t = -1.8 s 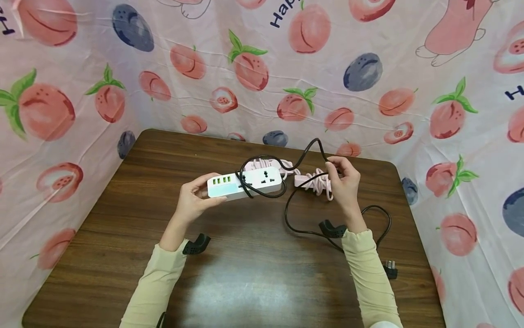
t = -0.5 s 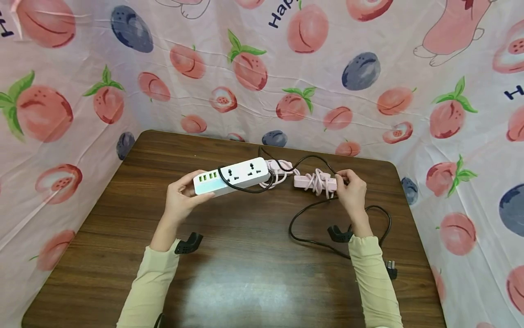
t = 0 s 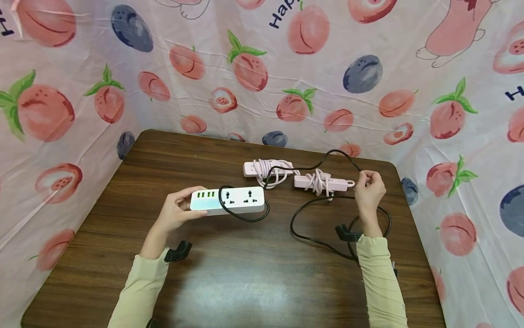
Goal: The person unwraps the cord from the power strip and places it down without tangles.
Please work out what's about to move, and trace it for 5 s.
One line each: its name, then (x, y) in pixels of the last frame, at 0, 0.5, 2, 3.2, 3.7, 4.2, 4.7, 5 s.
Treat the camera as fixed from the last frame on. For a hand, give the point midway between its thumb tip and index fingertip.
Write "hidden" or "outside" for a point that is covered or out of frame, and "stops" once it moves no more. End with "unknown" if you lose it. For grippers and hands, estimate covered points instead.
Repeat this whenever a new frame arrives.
white power strip with black cord: (228, 200) (213, 213) (155, 212) (158, 217) stops
left hand: (198, 202) (185, 211) (132, 221) (136, 228) (158, 196) (211, 175) (229, 165) (237, 167)
right hand: (353, 173) (375, 172) (352, 234) (344, 231) (325, 211) (296, 190) (280, 175) (274, 170)

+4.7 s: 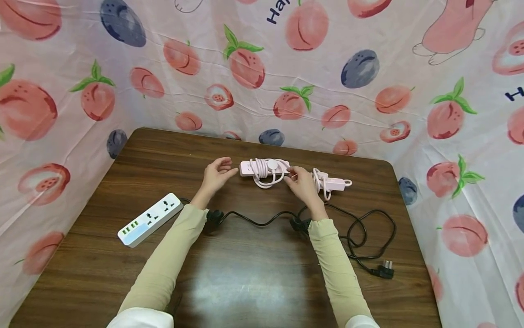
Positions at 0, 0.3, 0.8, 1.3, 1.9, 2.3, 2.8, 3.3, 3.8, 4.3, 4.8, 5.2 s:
pink power strip with pink cord: (264, 168) (264, 168) (264, 168) (265, 168) (263, 171) (263, 172) (265, 179) (265, 190) (268, 194) stops
left hand: (225, 164) (232, 167) (240, 168) (243, 170) (241, 173) (240, 173) (240, 181) (238, 191) (240, 197) stops
right hand: (276, 175) (271, 170) (265, 167) (263, 167) (267, 165) (267, 161) (264, 173) (262, 186) (265, 195) (270, 194) (269, 196) (266, 196)

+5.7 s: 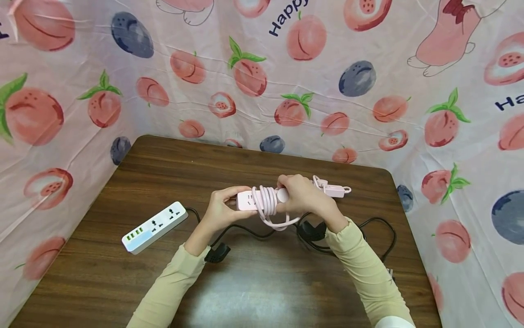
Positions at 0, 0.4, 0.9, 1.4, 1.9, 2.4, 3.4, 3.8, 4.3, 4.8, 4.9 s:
pink power strip with pink cord: (270, 199) (270, 197) (264, 187) (261, 182) (261, 181) (256, 176) (264, 195) (262, 203) (261, 203) (240, 181) (236, 177)
left hand: (244, 201) (243, 199) (236, 192) (232, 189) (232, 188) (226, 184) (232, 198) (229, 204) (228, 202) (209, 187) (206, 184)
right hand: (270, 200) (272, 197) (273, 197) (284, 203) (290, 199) (291, 205) (298, 170) (318, 157) (341, 159) (347, 179) (344, 183)

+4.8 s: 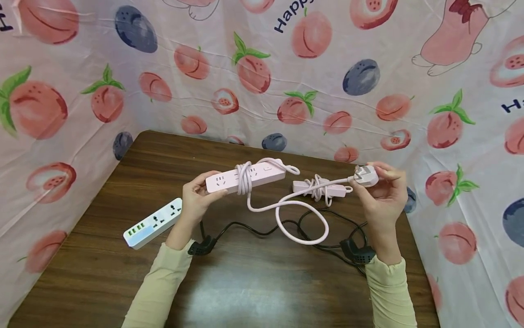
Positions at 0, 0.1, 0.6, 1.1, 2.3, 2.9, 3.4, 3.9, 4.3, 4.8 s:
pink power strip with pink cord: (246, 177) (241, 173) (245, 182) (237, 176) (228, 171) (234, 174) (234, 175) stops
left hand: (214, 183) (210, 180) (213, 185) (205, 181) (197, 175) (204, 177) (204, 178) stops
right hand: (352, 176) (348, 180) (377, 167) (435, 173) (381, 229) (376, 242) (372, 242) (370, 243) (368, 243) (366, 240)

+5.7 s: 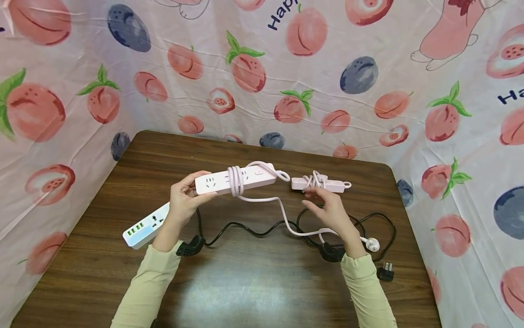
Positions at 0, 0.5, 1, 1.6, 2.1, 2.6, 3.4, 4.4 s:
pink power strip with pink cord: (236, 179) (235, 180) (236, 184) (237, 182) (230, 178) (234, 188) (226, 176) (223, 186)
left hand: (204, 184) (203, 184) (204, 186) (205, 186) (198, 183) (203, 190) (195, 180) (191, 188)
right hand: (295, 197) (265, 200) (275, 190) (309, 197) (292, 206) (319, 171) (324, 216) (370, 175)

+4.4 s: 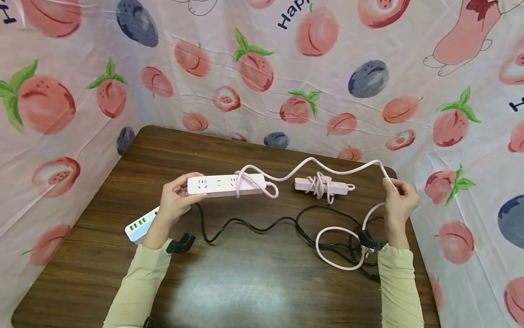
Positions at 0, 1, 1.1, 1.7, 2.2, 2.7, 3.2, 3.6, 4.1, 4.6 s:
pink power strip with pink cord: (227, 185) (201, 166) (199, 166) (176, 177) (150, 180) (142, 190) (140, 195) (142, 200) stops
left hand: (195, 186) (171, 171) (169, 171) (145, 179) (121, 185) (115, 194) (115, 204) (114, 213) (115, 206) (161, 182)
right hand: (375, 178) (396, 205) (398, 207) (414, 215) (410, 218) (389, 219) (368, 229) (358, 231) (355, 223) (347, 212)

